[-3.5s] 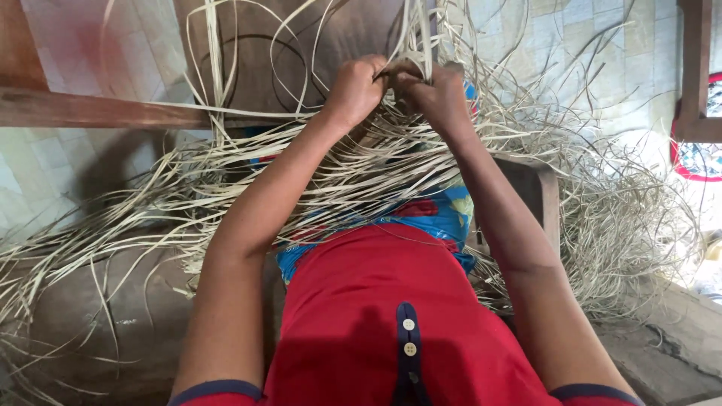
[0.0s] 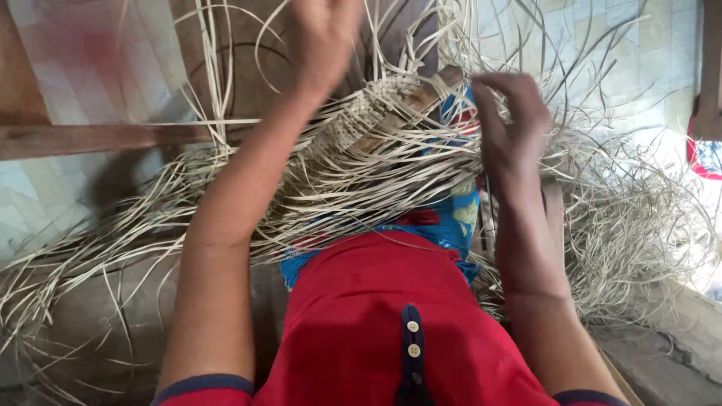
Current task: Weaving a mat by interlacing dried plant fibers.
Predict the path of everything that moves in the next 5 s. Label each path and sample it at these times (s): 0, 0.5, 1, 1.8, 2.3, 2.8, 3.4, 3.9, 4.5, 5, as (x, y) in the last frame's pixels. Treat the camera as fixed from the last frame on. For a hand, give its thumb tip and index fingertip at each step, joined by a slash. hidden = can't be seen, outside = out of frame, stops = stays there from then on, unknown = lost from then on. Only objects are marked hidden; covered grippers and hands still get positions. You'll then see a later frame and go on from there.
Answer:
partly woven dried fiber mat: (322, 158) (321, 158) (309, 168) (315, 162) (312, 162) stops
left hand: outside/(340, 11) (377, 59)/(385, 70) (210, 62)/(195, 51) (361, 63)/(357, 73) (385, 72)/(356, 79) (381, 75)/(368, 94) (377, 81)/(379, 96) (377, 84)/(381, 82) (384, 84)/(380, 92) (384, 81)/(382, 87)
right hand: (475, 88)/(476, 81) (405, 67)/(405, 66) (403, 61)/(397, 73) (398, 65)/(396, 74) (397, 73)/(397, 71) (402, 61)/(404, 65) (399, 39)/(412, 51) (396, 66)/(390, 70) (395, 75)/(393, 78) (392, 80)/(394, 86)

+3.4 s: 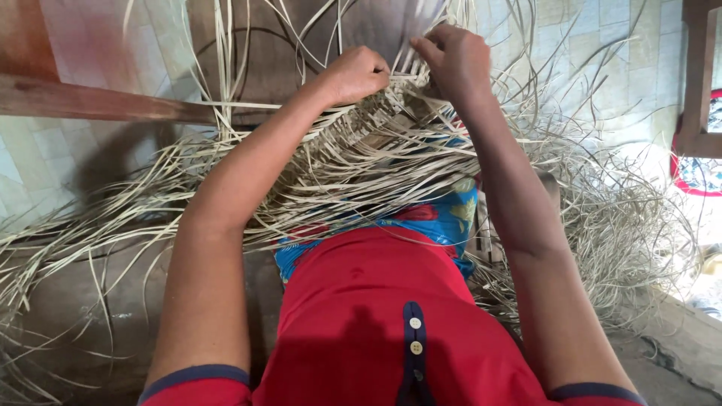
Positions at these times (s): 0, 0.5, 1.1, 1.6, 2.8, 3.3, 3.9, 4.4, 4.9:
partly woven dried fiber mat: (316, 159) (315, 160) (320, 159) (318, 161) (326, 162) (324, 160) (333, 163) (342, 167) (352, 181)
left hand: (386, 79)/(387, 93) (387, 82)/(390, 80) (393, 83)/(389, 90) (393, 79)/(391, 85) (396, 81)/(390, 90) (392, 76)/(395, 81) (415, 86)/(410, 98) (418, 95)/(414, 103) (430, 121)/(425, 126)
right hand: (412, 39)/(423, 51) (406, 65)/(401, 68) (404, 74)/(402, 77) (403, 78)/(404, 84) (415, 44)/(422, 60) (417, 81)/(426, 88) (464, 92)/(474, 92) (435, 110)/(428, 118) (470, 85)/(460, 96)

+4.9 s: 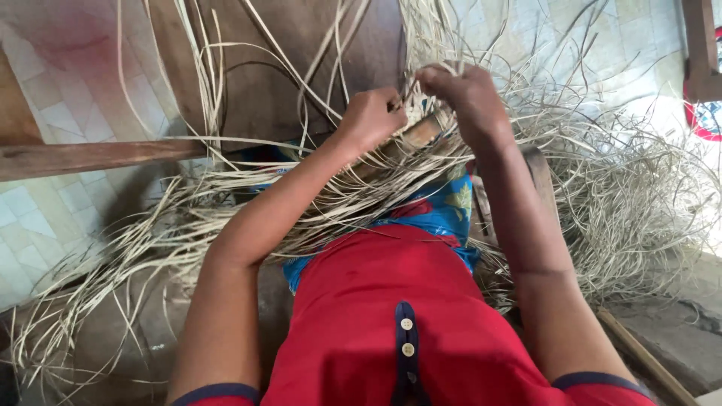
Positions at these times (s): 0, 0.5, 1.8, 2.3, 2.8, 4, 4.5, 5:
partly woven dried fiber mat: (333, 186) (336, 184) (307, 170) (311, 166) (307, 168) (298, 160) (304, 166) (311, 174)
left hand: (402, 116)/(397, 121) (408, 117)/(410, 113) (350, 76)/(354, 85) (353, 78)/(353, 85) (353, 79)/(341, 87) unknown
right hand: (422, 75)/(419, 87) (414, 102)/(415, 105) (382, 63)/(385, 55) unknown

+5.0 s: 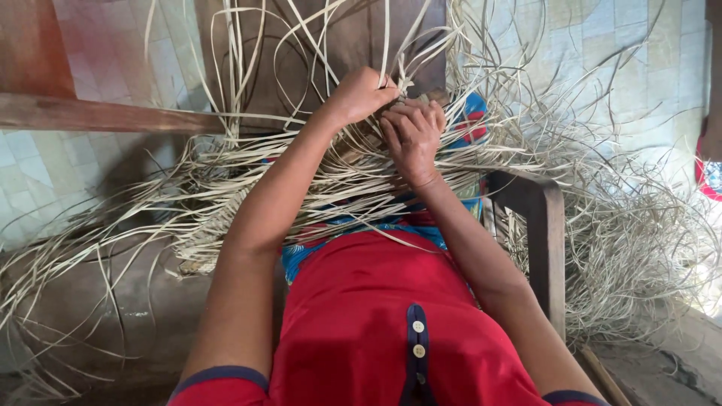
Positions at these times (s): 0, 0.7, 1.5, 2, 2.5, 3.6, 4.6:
left hand: (397, 92)/(388, 107) (401, 97)/(398, 107) (403, 98)/(403, 93) (401, 101)/(400, 96) (398, 104)/(401, 97) (400, 99)/(401, 95) (406, 97)/(410, 102)
right hand: (385, 117)/(387, 116) (421, 76)/(420, 78) (415, 64)/(421, 60) (410, 89)/(415, 88) (417, 90)/(412, 82) (417, 65)/(426, 79) (465, 50)/(478, 47)

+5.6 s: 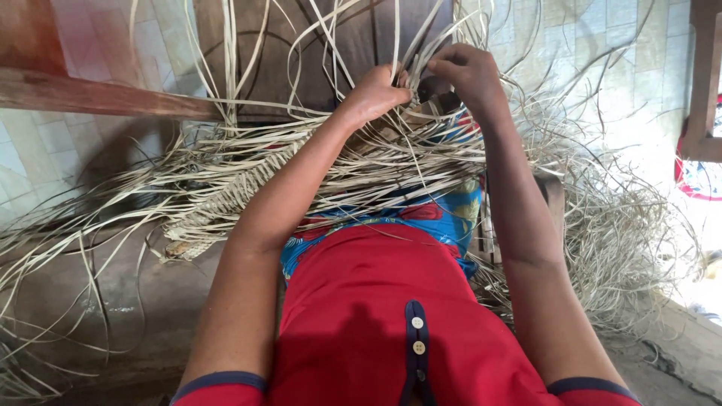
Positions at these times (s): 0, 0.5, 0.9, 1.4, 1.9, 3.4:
left hand: (409, 96)/(406, 89) (412, 69)/(407, 74) (403, 50)/(398, 62) (395, 46)/(394, 53) (399, 74)/(404, 64) (380, 79)/(386, 84)
right hand: (431, 63)/(431, 71) (411, 88)/(408, 91) (402, 85)/(406, 88) (404, 78)/(403, 89) stops

